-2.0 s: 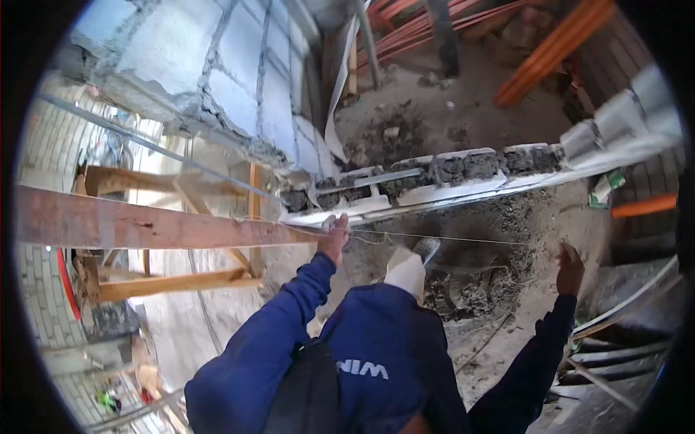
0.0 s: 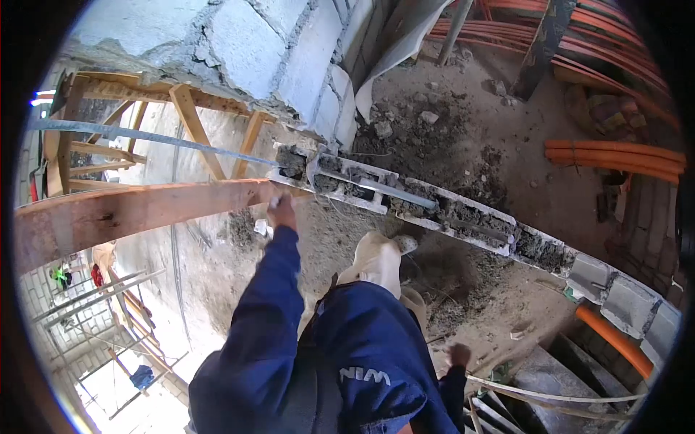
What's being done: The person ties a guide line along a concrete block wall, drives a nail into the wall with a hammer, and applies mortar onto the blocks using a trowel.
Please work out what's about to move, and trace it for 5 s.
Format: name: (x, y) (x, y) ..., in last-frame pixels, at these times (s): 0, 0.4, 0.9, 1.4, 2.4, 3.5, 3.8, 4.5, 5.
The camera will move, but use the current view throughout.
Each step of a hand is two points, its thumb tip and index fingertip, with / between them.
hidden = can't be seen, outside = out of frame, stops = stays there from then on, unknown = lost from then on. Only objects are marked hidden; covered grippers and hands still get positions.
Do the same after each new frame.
thin white guide string: (418, 284) (322, 248) (360, 316) (311, 308) (275, 262) (251, 199) (237, 195) (243, 193) (231, 186)
left hand: (287, 193)/(288, 194) (337, 268)/(335, 264) (341, 349)/(347, 345) (282, 314)/(281, 296) (262, 232)/(266, 224) (192, 210)/(195, 209) (196, 175)/(196, 179) (207, 175)/(205, 183) (207, 172)/(205, 180)
right hand: (446, 352)/(450, 350) (469, 332)/(472, 328) (356, 301)/(362, 283) (321, 280)/(327, 278) (268, 241)/(268, 232) (257, 206)/(260, 207) (257, 203)/(259, 205) (263, 205)/(266, 207) (241, 194)/(241, 190)

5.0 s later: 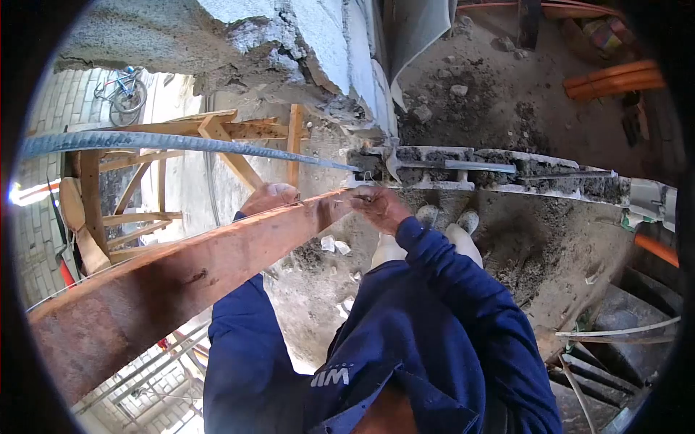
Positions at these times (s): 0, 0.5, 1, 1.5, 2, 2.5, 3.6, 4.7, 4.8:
thin white guide string: (331, 200) (299, 195) (301, 196) (329, 196) (402, 208) (525, 246) (642, 282) hidden hidden
left hand: (296, 191)/(293, 202) (287, 190)/(291, 192) (292, 189)/(297, 192) (280, 210)/(280, 204) (391, 231)/(392, 238) (507, 234)/(501, 241) (605, 195)/(604, 197) (669, 283)/(668, 274) (652, 287)/(651, 280)
right hand: (349, 203)/(345, 201) (310, 195)/(312, 192) (310, 197)/(311, 193) (347, 198)/(351, 195) (461, 224)/(462, 218) (537, 264)/(539, 261) (650, 302)/(650, 296) (675, 258)/(674, 254) (677, 254)/(677, 251)

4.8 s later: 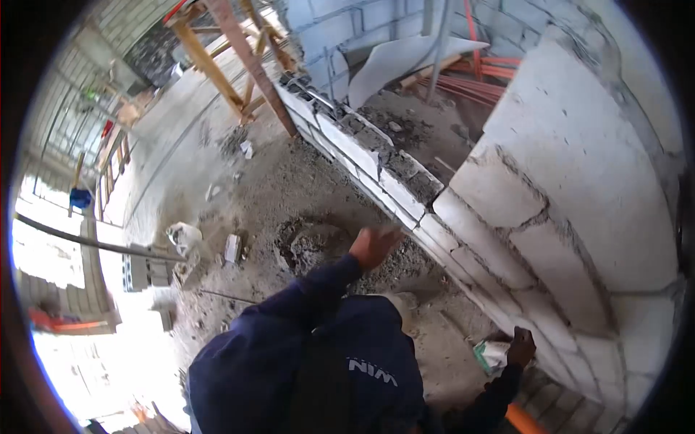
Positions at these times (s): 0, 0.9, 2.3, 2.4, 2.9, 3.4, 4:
left hand: (397, 244)/(397, 232) (331, 357)/(333, 353) (272, 328)/(274, 323) (271, 311)/(276, 309) (342, 220)/(346, 226) (359, 181)/(364, 179) (360, 187)/(361, 183)
right hand: (519, 330)/(520, 331) (478, 356)/(481, 355) (447, 393)/(450, 392) (446, 391)/(449, 391) (463, 383)/(468, 377) (478, 352)/(478, 350) (319, 117)/(320, 114)

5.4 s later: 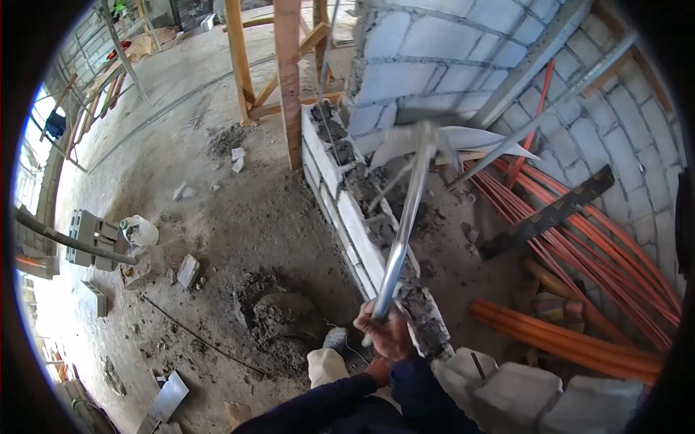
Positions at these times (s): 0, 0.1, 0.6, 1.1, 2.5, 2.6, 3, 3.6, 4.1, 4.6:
claw hammer with metal handle: (404, 226) (413, 300) outside outside outside outside outside outside outside outside
left hand: (398, 367)/(399, 362) (407, 376)/(408, 371) outside outside outside outside outside stops
right hand: (362, 316)/(368, 310) (373, 340)/(376, 341) outside outside outside outside outside outside stops

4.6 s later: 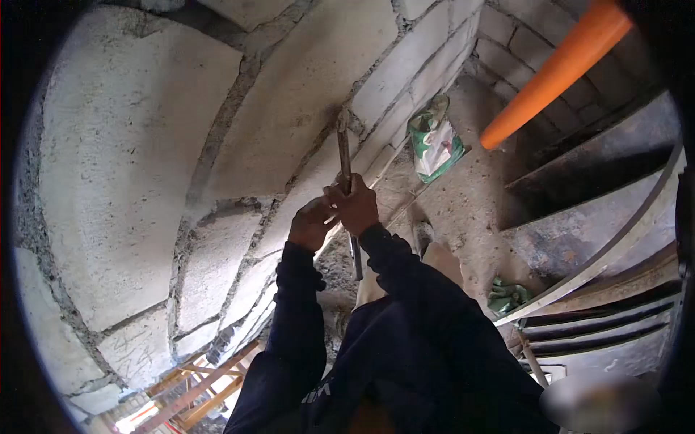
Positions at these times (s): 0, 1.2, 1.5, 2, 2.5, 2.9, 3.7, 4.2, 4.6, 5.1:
claw hammer with metal handle: (349, 195) (393, 263) (390, 266) (382, 259) (381, 261) (374, 233) (352, 210) (358, 211) (356, 214) (361, 227)
left hand: (321, 202)/(330, 198) (317, 175)/(325, 170) (317, 171)/(324, 167) (318, 171)/(330, 162) (321, 165)/(327, 160) (319, 163)/(327, 154) stops
right hand: (332, 189)/(344, 183) (386, 263)/(391, 261) (383, 267)/(387, 265) (376, 254)/(379, 255) (375, 257)/(380, 257) (364, 233)/(366, 238) (337, 214)/(340, 217) (343, 216)/(347, 216) (345, 216)/(349, 217) (347, 224)/(346, 227)

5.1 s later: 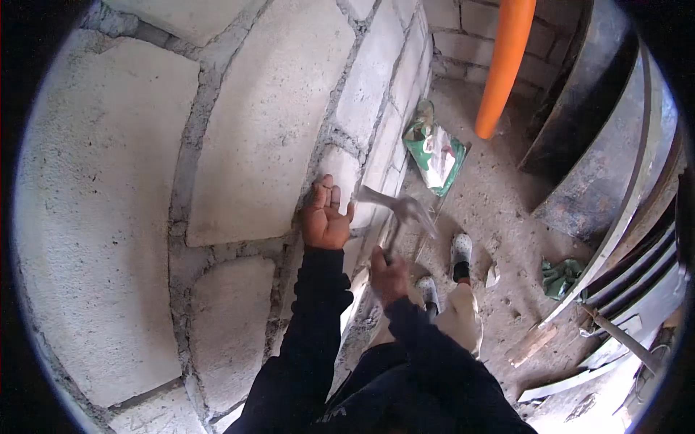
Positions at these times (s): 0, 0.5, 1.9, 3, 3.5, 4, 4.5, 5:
claw hammer with metal handle: (390, 250) (390, 255) (355, 221) (401, 216) (456, 250) (460, 249) (454, 252) (454, 254)
thin white guide string: hidden hidden hidden (290, 302) (296, 297) (299, 294) (329, 228) (331, 229)
left hand: (316, 186)/(324, 177) (315, 186)/(321, 180) (322, 211)/(343, 200) (325, 204)/(320, 205) (326, 198)/(326, 201) (333, 202)/(332, 209) (333, 202)/(332, 209) (328, 196)/(331, 200)
right hand: (373, 251)/(374, 256) (368, 255)/(374, 253) (335, 211)/(337, 207) (386, 214)/(384, 208) (442, 235)/(445, 229) (446, 236)/(448, 232) (440, 240)/(441, 236) (440, 240)/(441, 238)

